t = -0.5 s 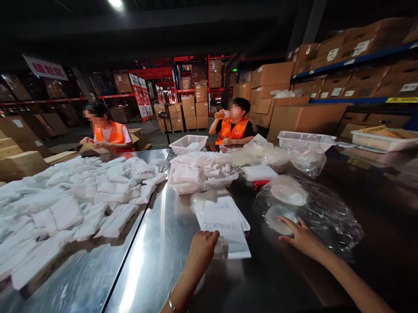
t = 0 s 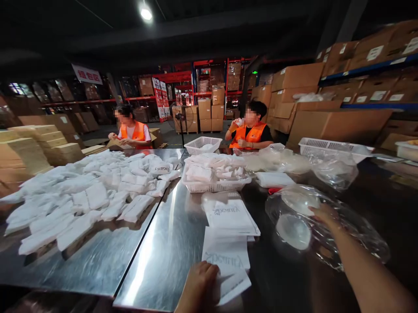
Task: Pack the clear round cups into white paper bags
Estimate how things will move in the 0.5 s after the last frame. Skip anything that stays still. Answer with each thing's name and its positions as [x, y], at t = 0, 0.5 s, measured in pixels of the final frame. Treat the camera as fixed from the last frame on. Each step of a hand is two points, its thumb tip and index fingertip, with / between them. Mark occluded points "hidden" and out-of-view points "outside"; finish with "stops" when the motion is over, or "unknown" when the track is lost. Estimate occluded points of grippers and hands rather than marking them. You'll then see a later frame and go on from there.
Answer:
clear round cup: [315, 209] [327, 220]

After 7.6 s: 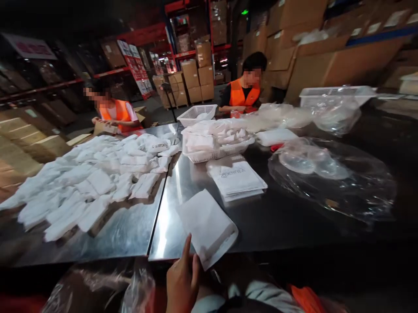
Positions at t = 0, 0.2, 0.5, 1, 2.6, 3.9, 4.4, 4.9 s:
white paper bag: [207, 226] [211, 223] [211, 221] [213, 223] [210, 209] [173, 162] [175, 163] [165, 165]
left hand: [193, 253]/[189, 235] [187, 239]/[193, 223] [204, 237]/[212, 223] [207, 242]/[214, 231] [193, 210]/[194, 199] [151, 173]/[148, 173] [172, 185]/[171, 175] [161, 185]/[159, 177]

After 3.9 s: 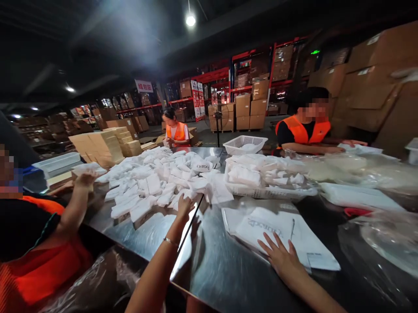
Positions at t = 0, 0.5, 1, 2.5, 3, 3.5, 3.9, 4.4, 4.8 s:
white paper bag: [210, 187] [211, 188] [202, 186] [240, 221] [225, 207] [176, 194] [182, 200] stops
white paper bag: hidden hidden hidden hidden hidden [242, 228] [244, 225] [247, 233] [269, 219]
white paper bag: [281, 235] [281, 235] hidden [281, 237] [276, 243] [300, 247] [285, 235] [288, 236] [281, 234]
left hand: [191, 191]/[188, 190] [204, 209]/[205, 199] [194, 205]/[194, 196] [229, 208]/[229, 213] [208, 198]/[211, 205] [212, 193]/[210, 190] [236, 227]/[239, 221] [236, 225]/[241, 226] unknown
right hand: [272, 254]/[256, 242] [235, 216]/[230, 209] [218, 185]/[217, 189] [287, 218]/[288, 229] [297, 218]/[293, 223] [319, 215]/[313, 222] [271, 199]/[275, 203] [271, 258]/[259, 237] [272, 255]/[264, 234]

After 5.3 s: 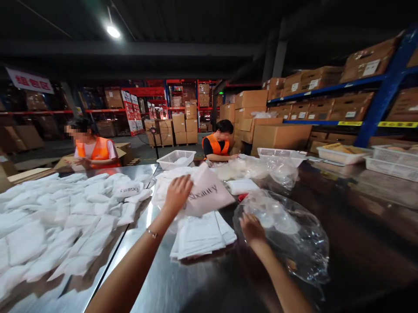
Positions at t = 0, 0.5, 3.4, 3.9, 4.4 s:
white paper bag: [208, 193] [195, 220] [149, 275] [151, 278] [152, 279]
large clear plastic bag of cups: [284, 230] [285, 226] [212, 264] stops
left hand: [190, 191]/[195, 192] [184, 194]/[188, 195] outside [135, 312]/outside outside
right hand: [238, 219]/[237, 215] [256, 223]/[251, 217] [150, 302]/[146, 309] outside outside

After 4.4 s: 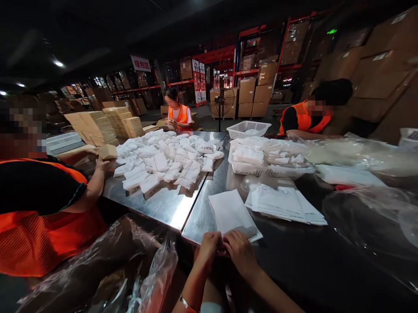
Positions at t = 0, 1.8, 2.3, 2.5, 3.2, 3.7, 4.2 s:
white paper bag: [234, 216] [232, 217] [238, 231] [238, 230] [242, 232] [241, 231] [239, 238]
left hand: [224, 230]/[221, 241] [219, 230]/[219, 241] [223, 246]/[219, 264] [213, 244]/[216, 258] [227, 250]/[236, 242] [221, 235]/[224, 250] [217, 233]/[219, 248]
right hand: [227, 236]/[224, 243] [232, 245]/[228, 252] unknown

